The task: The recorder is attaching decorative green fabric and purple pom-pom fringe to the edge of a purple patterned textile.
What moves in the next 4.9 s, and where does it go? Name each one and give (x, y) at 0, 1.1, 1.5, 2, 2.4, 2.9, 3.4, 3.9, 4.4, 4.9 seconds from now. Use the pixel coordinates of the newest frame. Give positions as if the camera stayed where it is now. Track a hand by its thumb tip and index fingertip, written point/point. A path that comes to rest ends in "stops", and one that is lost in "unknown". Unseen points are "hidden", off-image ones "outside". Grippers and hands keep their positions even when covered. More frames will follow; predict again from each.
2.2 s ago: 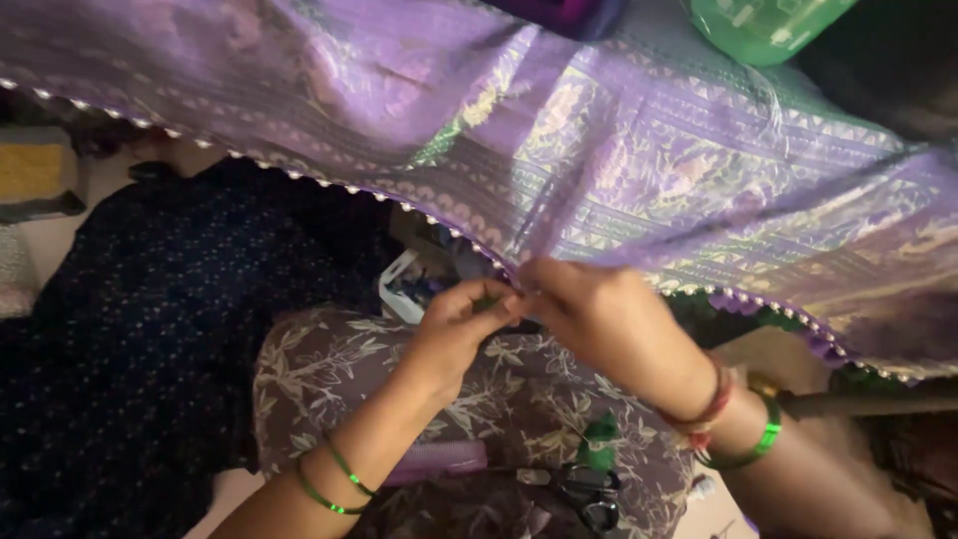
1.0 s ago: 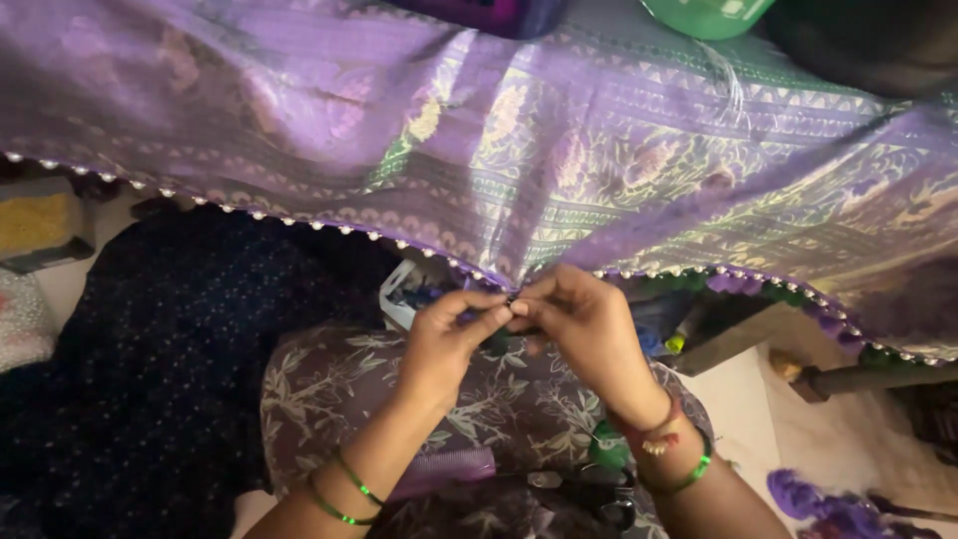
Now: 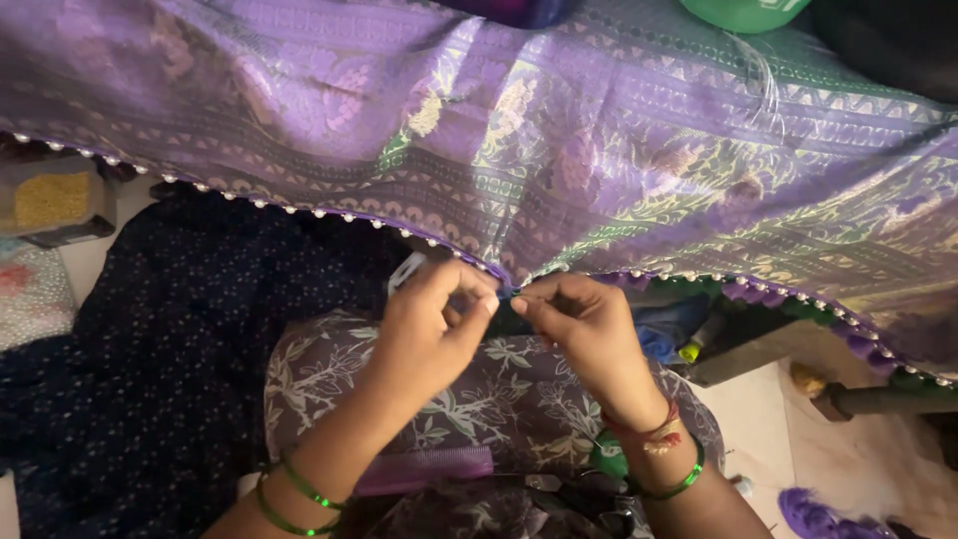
green thread skein with needle: (506, 319) hidden hidden (527, 323) (526, 334) (518, 310) (518, 318) (507, 343) stops
left hand: (494, 303)/(488, 295) (499, 321)/(497, 319) (513, 325)/(512, 321) (522, 338)/(515, 326) (499, 303)/(525, 271) (498, 285)/(489, 280) (507, 292)/(505, 295) (510, 310)/(506, 304) (495, 307)/(488, 301) (518, 315)/(508, 307)
right hand: (521, 306)/(521, 301) (517, 337)/(507, 311) (537, 330)/(535, 312) (540, 306)/(549, 296) (536, 320)/(537, 311) (550, 306)/(531, 287) (550, 314)/(540, 298) (529, 306)/(529, 284) (524, 321)/(510, 287) (540, 322)/(535, 302)

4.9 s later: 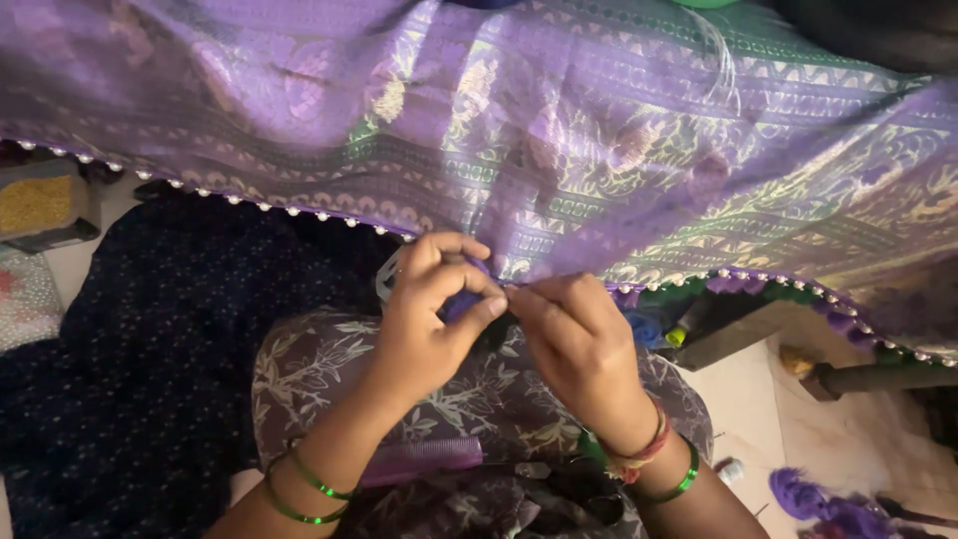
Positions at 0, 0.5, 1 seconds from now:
left hand: (501, 305)/(491, 297) (504, 318)/(499, 308) (481, 301)/(480, 302)
right hand: (523, 311)/(516, 291) (525, 329)/(531, 301) (534, 309)/(542, 308)

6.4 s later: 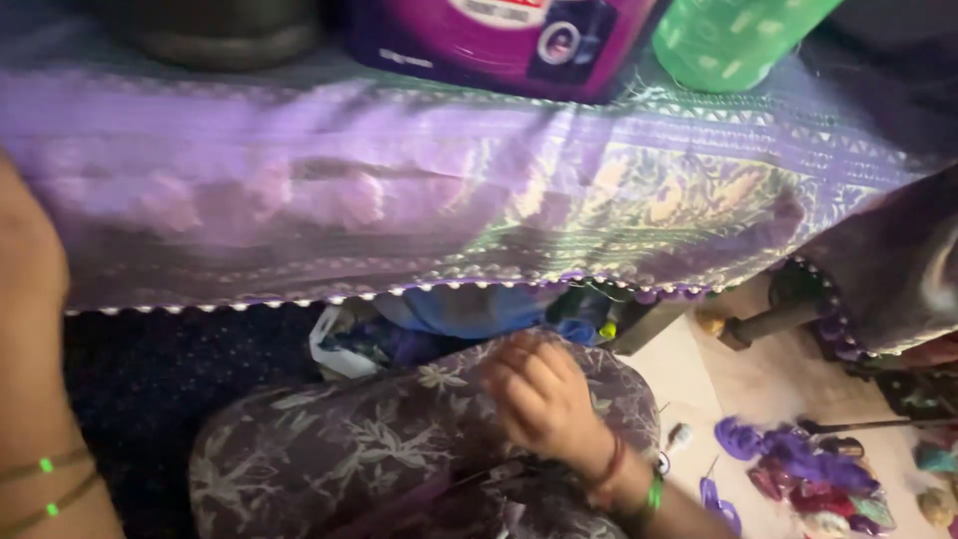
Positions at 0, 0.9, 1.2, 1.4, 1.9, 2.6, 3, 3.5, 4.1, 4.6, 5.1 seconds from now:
black-handled scissors: hidden (641, 507) (670, 503) (700, 443) (703, 437) (700, 408) (736, 364) (701, 341) (665, 356) (575, 503) (575, 503)
green thread skein with needle: hidden (605, 291) (593, 289) (585, 288) (577, 286) (563, 290) (577, 280) (568, 296) (537, 325) (509, 434) (436, 355)
purple patterned saree: (501, 195) (501, 195) (501, 195) (501, 195) (501, 195) (501, 195) (562, 162) (459, 180) stops
left hand: (97, 238)/(116, 225) (589, 282)/(589, 288) (574, 285)/(584, 288) (566, 297)/(568, 296) (563, 292)/(563, 293) (555, 267)/(539, 250) (581, 266)/(578, 258) (569, 292)/(580, 294) (539, 306)/(549, 309) (504, 420)/(520, 426) (396, 347)/(401, 339)
right hand: (494, 385)/(490, 367) (670, 534)/(655, 506) outside/(657, 505) (695, 501)/(694, 479) (711, 475)/(696, 464) (694, 450)/(696, 441) (745, 420)/(748, 370) (694, 386)/(711, 331) (679, 395)/(684, 358) (607, 493)/(575, 462) (476, 369)/(471, 361)

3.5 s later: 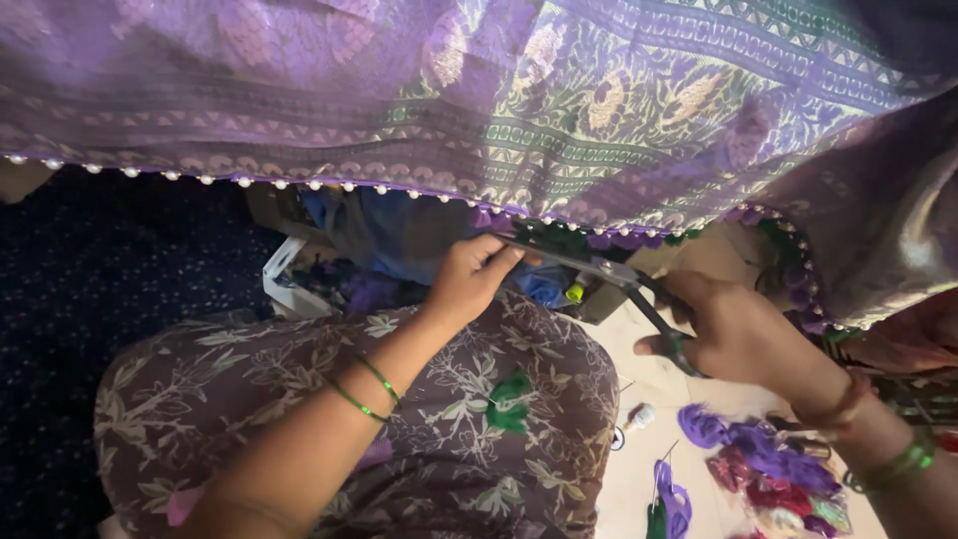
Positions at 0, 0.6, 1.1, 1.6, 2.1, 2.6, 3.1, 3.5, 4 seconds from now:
black-handled scissors: (617, 275) (589, 300) (483, 446) stops
green thread skein with needle: (519, 258) (489, 288) (450, 396) (390, 316) (391, 331) (381, 333) (372, 334) (375, 331) (441, 323)
left hand: (520, 253)/(532, 257) (492, 268)/(503, 273) (446, 381)/(462, 390) (349, 305)/(358, 299) (368, 337)/(364, 330) (360, 336)/(360, 335) (359, 331)/(360, 336) (358, 333)/(339, 343) (428, 350)/(416, 353)
right hand: (633, 351)/(659, 299) (622, 364)/(632, 329) (546, 464)/(517, 432) (429, 333)/(423, 325) (422, 319)/(419, 306) (418, 329)/(419, 319) (387, 332)/(388, 328) (393, 328)/(392, 310) (481, 283)/(479, 280)

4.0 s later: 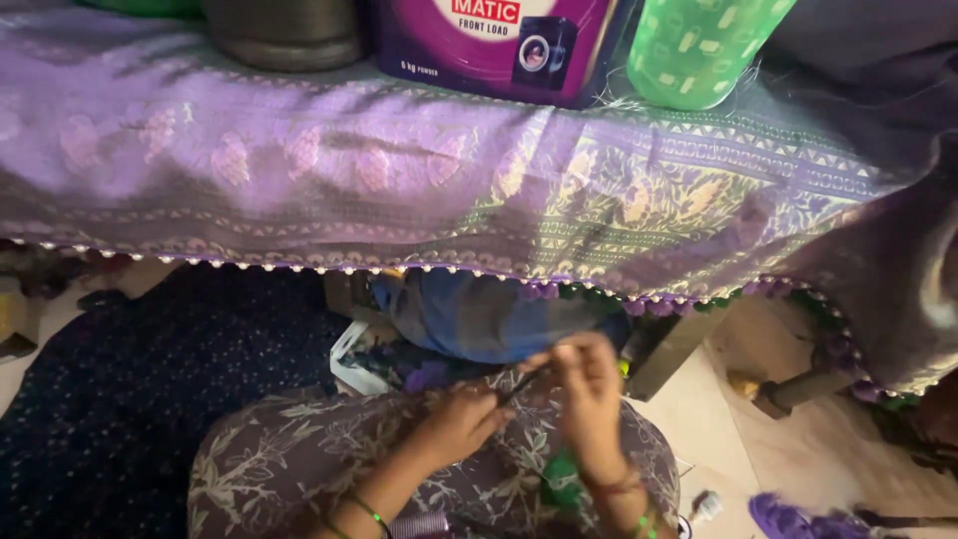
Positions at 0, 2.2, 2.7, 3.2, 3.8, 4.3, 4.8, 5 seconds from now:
green thread skein with needle: (522, 385) hidden hidden hidden (609, 408) (601, 394) (599, 388) (594, 382)
purple patterned saree: (501, 187) (501, 187) (501, 187) (501, 187) (501, 187) (501, 187) (524, 197) (518, 192)

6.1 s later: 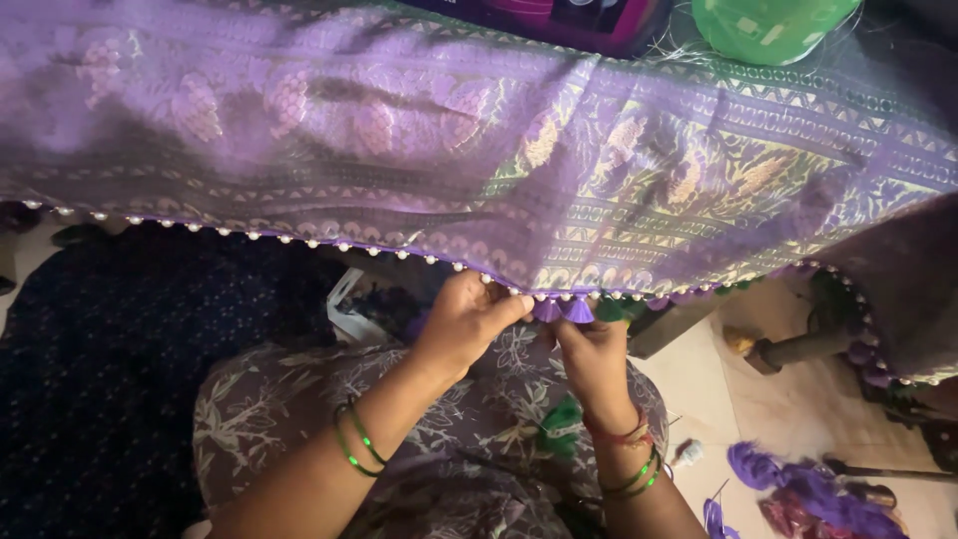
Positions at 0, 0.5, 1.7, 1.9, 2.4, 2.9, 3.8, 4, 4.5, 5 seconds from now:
pink comb: (411, 484) (411, 484) (411, 484) (411, 484) (411, 484) (411, 484) (411, 484) (411, 484) (343, 515) (562, 382)
green thread skein with needle: hidden hidden (516, 322) (496, 319) (539, 269) (539, 363) (516, 347) (512, 344) (517, 318) (505, 301)
purple patterned saree: (531, 172) (519, 176) (503, 172) (503, 158) (493, 160) (499, 174) (491, 196) (505, 239) (520, 233) (520, 162)
left hand: (526, 302)/(531, 293) (493, 290)/(492, 283) (504, 307)/(500, 290) (503, 288)/(516, 296) (503, 281)/(532, 295) (519, 325)/(516, 319) (515, 297)/(509, 308) (535, 303)/(524, 313) (539, 291)/(544, 300) (520, 273)/(531, 288)
right hand: (553, 314)/(544, 308) (524, 306)/(521, 309) (545, 301)/(547, 286) (551, 288)/(551, 279) (646, 216)/(668, 203) (626, 419)/(624, 401) (540, 293)/(518, 309) (536, 322)/(513, 334) (382, 501)/(354, 482) (564, 393)/(541, 371)

